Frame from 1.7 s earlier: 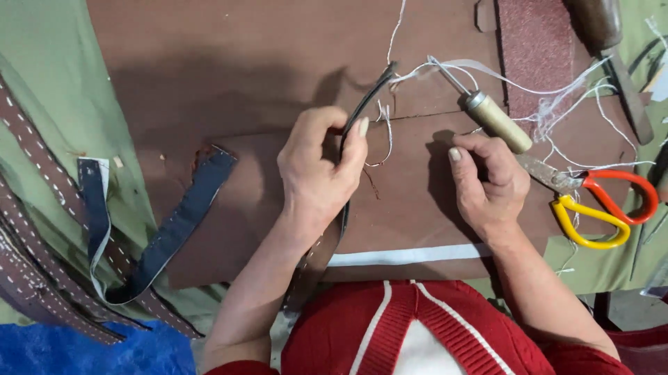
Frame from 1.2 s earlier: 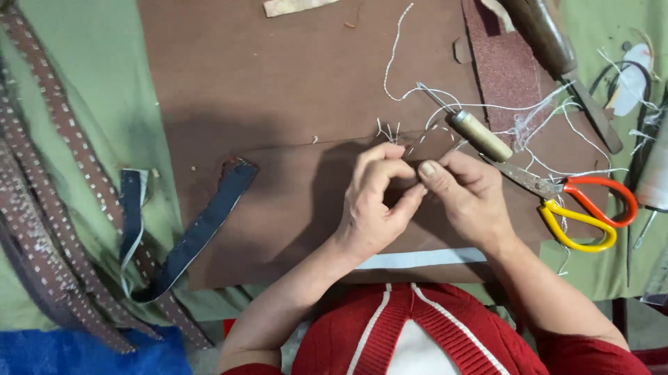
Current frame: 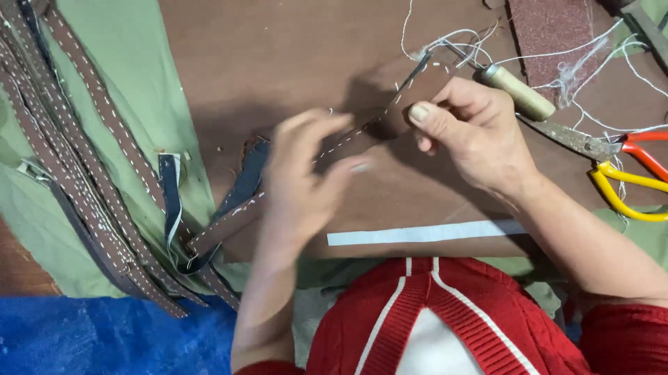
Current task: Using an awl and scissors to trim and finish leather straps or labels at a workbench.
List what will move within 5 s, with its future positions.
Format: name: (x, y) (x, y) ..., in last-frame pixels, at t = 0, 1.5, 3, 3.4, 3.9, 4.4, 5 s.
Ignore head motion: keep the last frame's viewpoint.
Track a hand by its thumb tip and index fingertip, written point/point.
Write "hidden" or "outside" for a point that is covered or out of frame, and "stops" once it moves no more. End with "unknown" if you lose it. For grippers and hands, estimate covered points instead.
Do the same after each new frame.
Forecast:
brown leather strap with white stitching: (322, 158) (309, 170) (297, 208) (295, 208) (294, 204) (290, 207) (299, 208)
left hand: (359, 164)/(341, 125) (424, 100)/(409, 100) (403, 111)/(419, 117) (398, 106)/(410, 86) (384, 98)/(397, 96) (386, 105)/(400, 108) (398, 113)/(411, 97)
right hand: (415, 112)/(417, 122) (485, 51)/(487, 53) unknown

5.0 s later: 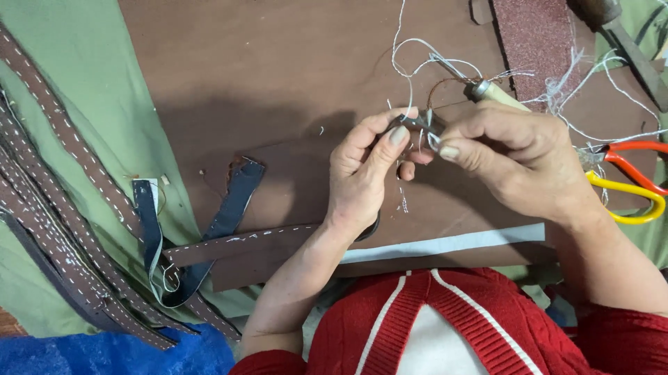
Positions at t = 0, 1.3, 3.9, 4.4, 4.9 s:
brown leather strap with white stitching: (303, 235) (305, 240) (278, 237) stops
left hand: (403, 133)/(414, 114) (403, 119)/(412, 105) (363, 91)/(379, 79) (364, 94)/(378, 83) (363, 94)/(374, 83)
right hand: (442, 150)/(441, 150) (442, 120)/(431, 123) unknown

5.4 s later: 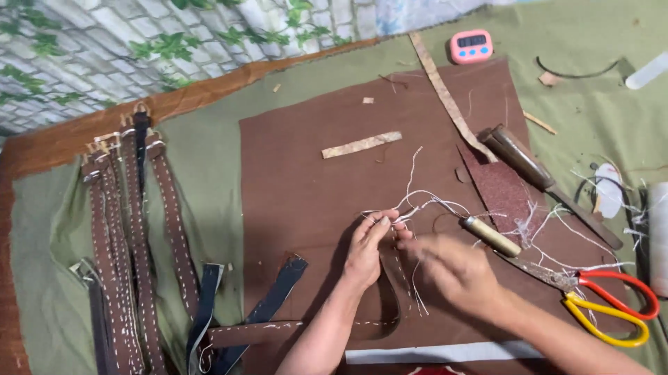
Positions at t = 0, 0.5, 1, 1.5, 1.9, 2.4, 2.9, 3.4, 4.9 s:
brown leather strap with white stitching: (360, 331) (364, 322) (361, 329) (355, 304) (355, 326) (375, 312) (368, 307) (363, 308) (350, 319)
scissors with red and yellow handles: (579, 290) (579, 290) (579, 290) (579, 290) (579, 290) (579, 290) (579, 290) (567, 281) (439, 263)
left hand: (387, 220)/(395, 216) (383, 224)/(392, 217) (382, 218)/(391, 210) (383, 200)/(390, 194) (376, 220)/(386, 209) (374, 206)/(385, 199) (376, 208)/(384, 201) (376, 208)/(383, 199) (380, 215)/(391, 207)
right hand: (423, 258)/(408, 247) (423, 211)/(416, 203) (432, 202)/(424, 192) (382, 348)/(375, 336) (463, 355)/(462, 341) outside (641, 280)/(637, 280) (596, 312)/(589, 275) (472, 267)/(415, 273)

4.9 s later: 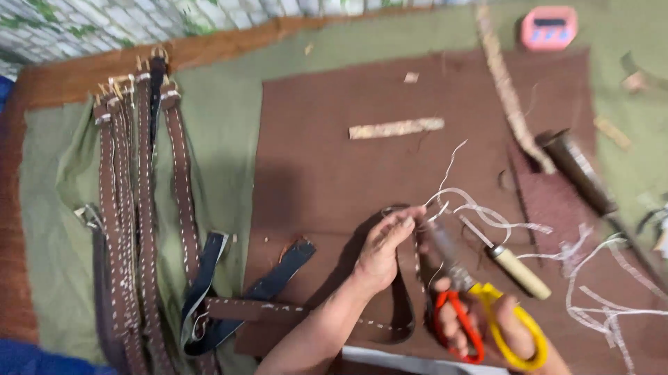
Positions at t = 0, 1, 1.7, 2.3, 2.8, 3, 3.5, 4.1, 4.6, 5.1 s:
brown leather strap with white stitching: (360, 327) (364, 321) (375, 313) (369, 313) (371, 313) (373, 312) (376, 312) (371, 311) stops
scissors with red and yellow handles: (470, 286) (477, 285) (521, 287) (469, 286) (469, 295) (470, 289) (479, 298) (486, 295) (507, 287) (539, 303)
left hand: (411, 221)/(423, 212) (401, 221)/(412, 198) (381, 206)/(413, 188) (380, 207)/(412, 187) (378, 206)/(412, 187) (378, 208)/(413, 188) (376, 206)/(412, 189) (383, 205)/(393, 185) (376, 228)/(375, 229) (444, 226)/(441, 221)
right hand: (511, 302)/(437, 289) (513, 320)/(452, 289) (486, 317)/(494, 277) (496, 318)/(448, 289) (485, 322)/(449, 300) (485, 322)/(452, 295) (490, 331)/(460, 302) (502, 326)/(468, 300) (527, 319)/(483, 294) (557, 329)/(510, 301)

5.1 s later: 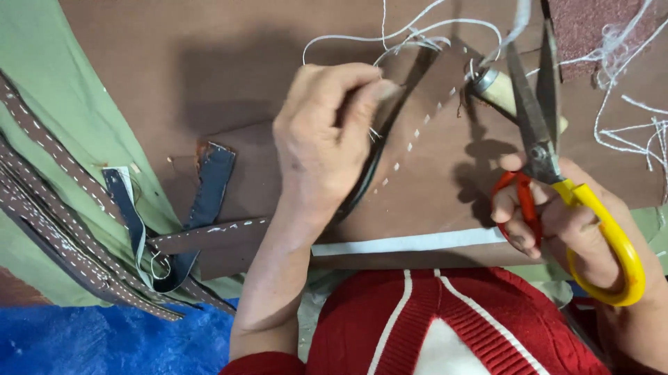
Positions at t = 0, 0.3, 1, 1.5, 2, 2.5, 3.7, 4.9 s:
brown leather strap with white stitching: (350, 208) (324, 222) (369, 196) (372, 194) (370, 197) (337, 226) (370, 215) (355, 171)
scissors with red and yellow handles: (547, 169) (528, 176) (499, 183) (490, 158) (485, 154) outside outside outside
awl with pale wooden handle: (501, 92) (501, 92) (501, 92) (501, 92) (501, 92) (501, 92) (500, 88) outside
left hand: (383, 85)/(377, 76) (481, 102)/(472, 56) (433, 58)/(436, 48) (439, 72)/(444, 71) (437, 76)/(440, 76) (553, 219)/(534, 201) (421, 124)/(412, 119) (279, 223)/(284, 230)
right hand: (571, 201)/(505, 157) (546, 220)/(493, 173) (542, 210)/(463, 191) (532, 180)/(453, 169) (519, 173)/(446, 163) (615, 184)/outside (506, 117)/(512, 65) (580, 23)/(658, 3)

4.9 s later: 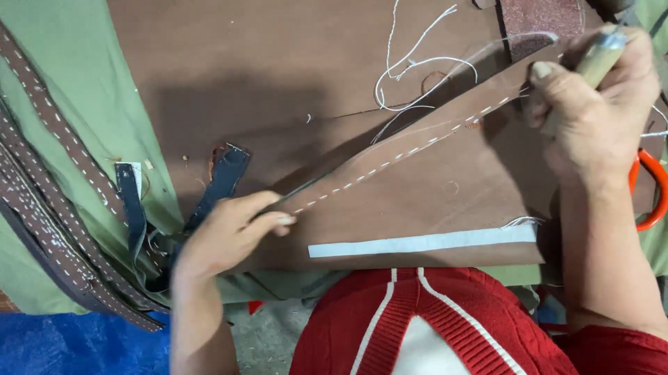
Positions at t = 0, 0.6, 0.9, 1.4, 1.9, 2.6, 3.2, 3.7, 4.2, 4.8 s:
brown leather strap with white stitching: (360, 170) (312, 158) (281, 160) (297, 159) (307, 158) (306, 159) (309, 159) (302, 159) stops
awl with pale wooden handle: (597, 63) (519, 116) (517, 122) (535, 146) (512, 190) (508, 187) (503, 180) (487, 175) (498, 179) (538, 184)
left hand: (287, 216)/(289, 225) (158, 197)/(130, 171) (393, 141)/(391, 121) (450, 141)/(459, 122) (460, 139)/(465, 124) (461, 138)/(470, 126) (467, 143)/(470, 135) (455, 144)/(463, 139) (462, 144)/(463, 138) (461, 138)/(453, 131)
right hand: (533, 64)/(583, 54) (465, 130)/(494, 117) (466, 136)/(492, 127) (497, 157)/(505, 126) (502, 206)/(497, 165) (498, 203)/(491, 164) (488, 207)/(493, 164) (490, 209)/(483, 165) (486, 207)/(484, 162) (519, 201)/(533, 166)

